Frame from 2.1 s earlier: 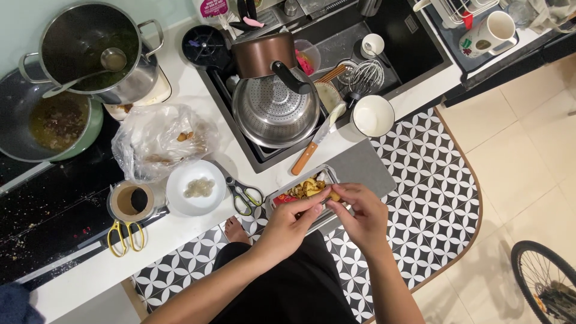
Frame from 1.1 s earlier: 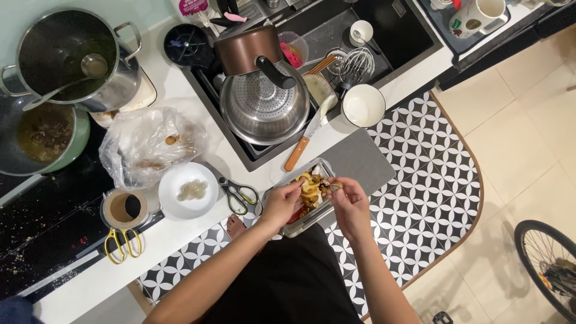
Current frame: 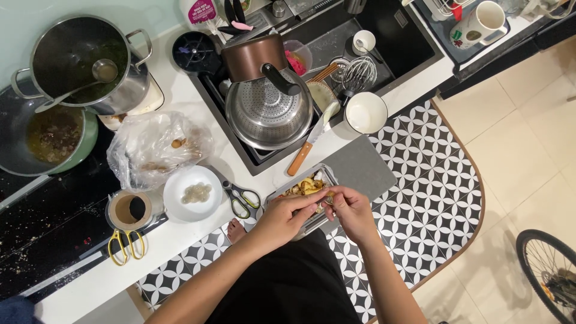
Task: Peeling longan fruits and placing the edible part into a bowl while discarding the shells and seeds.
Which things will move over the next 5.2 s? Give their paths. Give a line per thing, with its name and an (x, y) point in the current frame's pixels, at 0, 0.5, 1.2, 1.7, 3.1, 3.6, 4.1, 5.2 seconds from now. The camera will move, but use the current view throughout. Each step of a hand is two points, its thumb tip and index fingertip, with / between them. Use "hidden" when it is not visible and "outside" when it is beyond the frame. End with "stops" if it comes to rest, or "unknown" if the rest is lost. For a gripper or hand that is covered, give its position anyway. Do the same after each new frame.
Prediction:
longan fruit: (328, 199) (328, 197) (326, 193) (303, 175) hidden hidden hidden hidden
longan fruit: (176, 143) (176, 143) (176, 143) (176, 143) (159, 155) (314, 194) (341, 199) (328, 197)
left hand: (316, 207)/(326, 191) (316, 206)/(326, 191) (300, 222)/(328, 204) (304, 220)/(295, 212) (162, 163)/(148, 154) (300, 207)/(293, 176) (325, 216)/(335, 196) (308, 195)/(314, 188)
right hand: (338, 195)/(325, 192) (333, 192)/(325, 191) (338, 181)/(322, 192) (311, 173)/(301, 166) (305, 189)/(309, 178) (320, 199)/(317, 187) (339, 207)/(343, 191) (325, 204)/(327, 196)

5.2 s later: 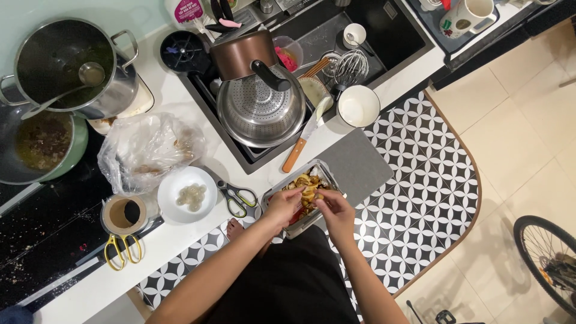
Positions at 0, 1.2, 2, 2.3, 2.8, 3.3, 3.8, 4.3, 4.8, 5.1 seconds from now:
small wooden-handled knife: hidden hidden hidden hidden hidden (135, 150) (156, 131) (182, 200) (289, 202) (304, 205)
longan fruit: (320, 195) (319, 200) (325, 190) (319, 197) (266, 181) (185, 194) hidden hidden hidden hidden
longan fruit: hidden hidden hidden hidden hidden hidden hidden (205, 188) (306, 192) (322, 192)
left hand: (300, 194)/(306, 186) (306, 206)/(314, 192) (295, 206)/(303, 188) (289, 198)/(295, 180) (232, 204)/(236, 204) (143, 153)/(140, 158) (162, 146)/(156, 141) (210, 197)/(203, 183) (284, 211)/(288, 184) (304, 215)/(313, 190)
right hand: (317, 203)/(319, 194) (327, 191)/(315, 197) (338, 182)/(322, 187) (318, 199)/(313, 196) (268, 183)/(265, 172) (181, 200)/(185, 193) (210, 194)/(204, 186) (277, 199)/(278, 188) (313, 199)/(306, 185) (320, 203)/(322, 184)

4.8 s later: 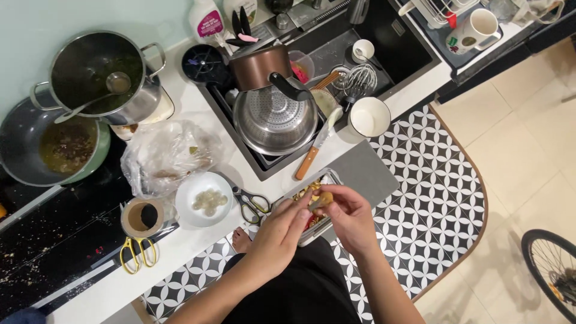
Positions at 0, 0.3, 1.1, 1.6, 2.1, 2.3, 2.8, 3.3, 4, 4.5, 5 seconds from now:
small wooden-handled knife: (311, 206) (327, 209) hidden hidden hidden hidden hidden hidden (193, 208) (173, 200) (154, 193)
longan fruit: (326, 197) (341, 198) (342, 194) (338, 197) (340, 199) (338, 202) (337, 198) (302, 196) (196, 196) (197, 194) hidden
left hand: (307, 214)/(310, 189) (327, 218)/(334, 195) (330, 199)/(337, 187) (317, 201)/(319, 190) (329, 210)/(339, 193) (328, 210)/(336, 195) (324, 217)/(337, 198) (288, 228)/(297, 206) (197, 219)/(192, 202) (187, 213)/(184, 197) (252, 217)/(245, 209)
right hand: (333, 204)/(326, 190) (339, 208)/(341, 190) (337, 199)/(344, 191) (345, 197)/(337, 191) (348, 195)/(335, 195) (344, 194)/(333, 198) (344, 193)/(333, 206) (310, 189)/(303, 188) (197, 189)/(215, 189) (201, 181)/(208, 182) (295, 197)/(296, 193)

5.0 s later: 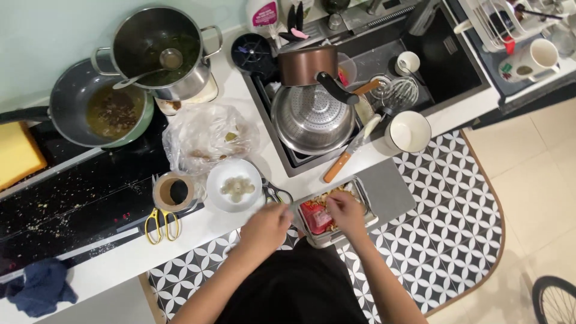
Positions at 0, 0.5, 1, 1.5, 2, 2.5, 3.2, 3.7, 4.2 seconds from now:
small wooden-handled knife: (197, 169) (181, 160) (177, 171) (284, 216) (349, 214) (360, 216) (331, 238) hidden hidden
longan fruit: hidden hidden hidden (303, 215) (362, 205) (373, 209) (373, 208) (374, 213) (373, 215)
left hand: (287, 212)/(281, 202) (204, 150)/(201, 147) (206, 169)/(207, 160) (303, 227)/(298, 210) (346, 221)/(352, 197) (360, 224)/(370, 203) (364, 210)/(372, 200) (354, 213)/(357, 201) (369, 222)/(380, 205)
right hand: (328, 200)/(329, 197) (336, 217)/(345, 221) (335, 217)/(341, 221) (329, 222)/(325, 205) (370, 211)/(364, 198) (369, 218)/(376, 203) (369, 214)/(378, 208) (386, 213)/(376, 204) (384, 210)/(367, 207)

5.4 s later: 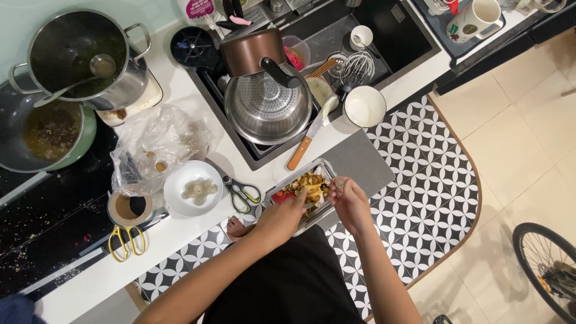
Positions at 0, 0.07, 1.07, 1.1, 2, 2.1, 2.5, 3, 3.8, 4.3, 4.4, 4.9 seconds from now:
small wooden-handled knife: hidden hidden hidden hidden hidden hidden (129, 169) (132, 154) (223, 182) (316, 210) stops
longan fruit: (339, 183) (336, 185) (326, 199) (326, 199) (226, 187) (203, 186) (187, 186) (197, 179) hidden hidden hidden hidden
longan fruit: hidden hidden hidden hidden hidden hidden hidden hidden (285, 213) (338, 199) stops
left hand: (292, 215)/(306, 190) (301, 211)/(305, 189) (314, 206)/(324, 191) (314, 205)/(324, 191) (228, 196)/(223, 211) (194, 203)/(192, 218) (144, 157)/(145, 155) (145, 145)/(147, 140) (290, 227)/(286, 195) (314, 219)/(322, 193) (319, 222)/(327, 195) (318, 220)/(327, 196)
right hand: (351, 177)/(335, 182) (346, 181)/(334, 181) (336, 199)/(331, 189) (337, 199)/(331, 189) (230, 185)/(227, 179) (205, 188)/(205, 184) (190, 185)/(188, 183) (196, 180)/(195, 177) (293, 212)/(284, 194) (346, 206)/(341, 184) (343, 207)/(342, 188) (333, 210)/(340, 199)

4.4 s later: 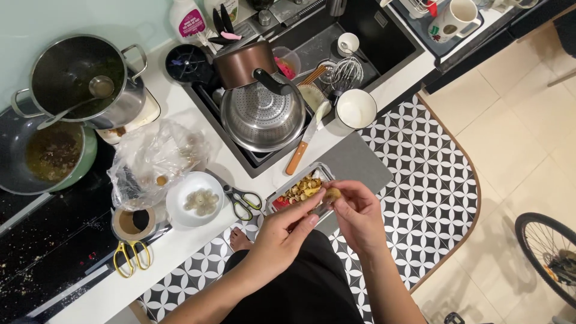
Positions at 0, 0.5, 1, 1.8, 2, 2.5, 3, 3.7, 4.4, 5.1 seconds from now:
small wooden-handled knife: (316, 208) (314, 205) (316, 201) hidden hidden hidden hidden hidden hidden (142, 187)
longan fruit: (332, 194) (331, 193) (330, 190) (329, 193) (333, 194) (328, 196) (324, 194) (300, 183) (210, 176) hidden
left hand: (316, 218)/(322, 192) (315, 216)/(323, 193) (317, 204)/(325, 188) (306, 203)/(307, 196) (314, 201)/(319, 187) (317, 207)/(327, 188) (309, 211)/(322, 190) (289, 219)/(307, 202) (302, 206)/(300, 198) (155, 180)/(154, 174)
right hand: (339, 203)/(336, 185) (330, 206)/(335, 194) (327, 198)/(336, 192) (337, 195)/(331, 186) (342, 191)/(334, 200) (335, 193)/(324, 191) (328, 193)/(323, 200) (306, 186)/(302, 178) (209, 174)/(211, 172) (283, 207)/(288, 195)

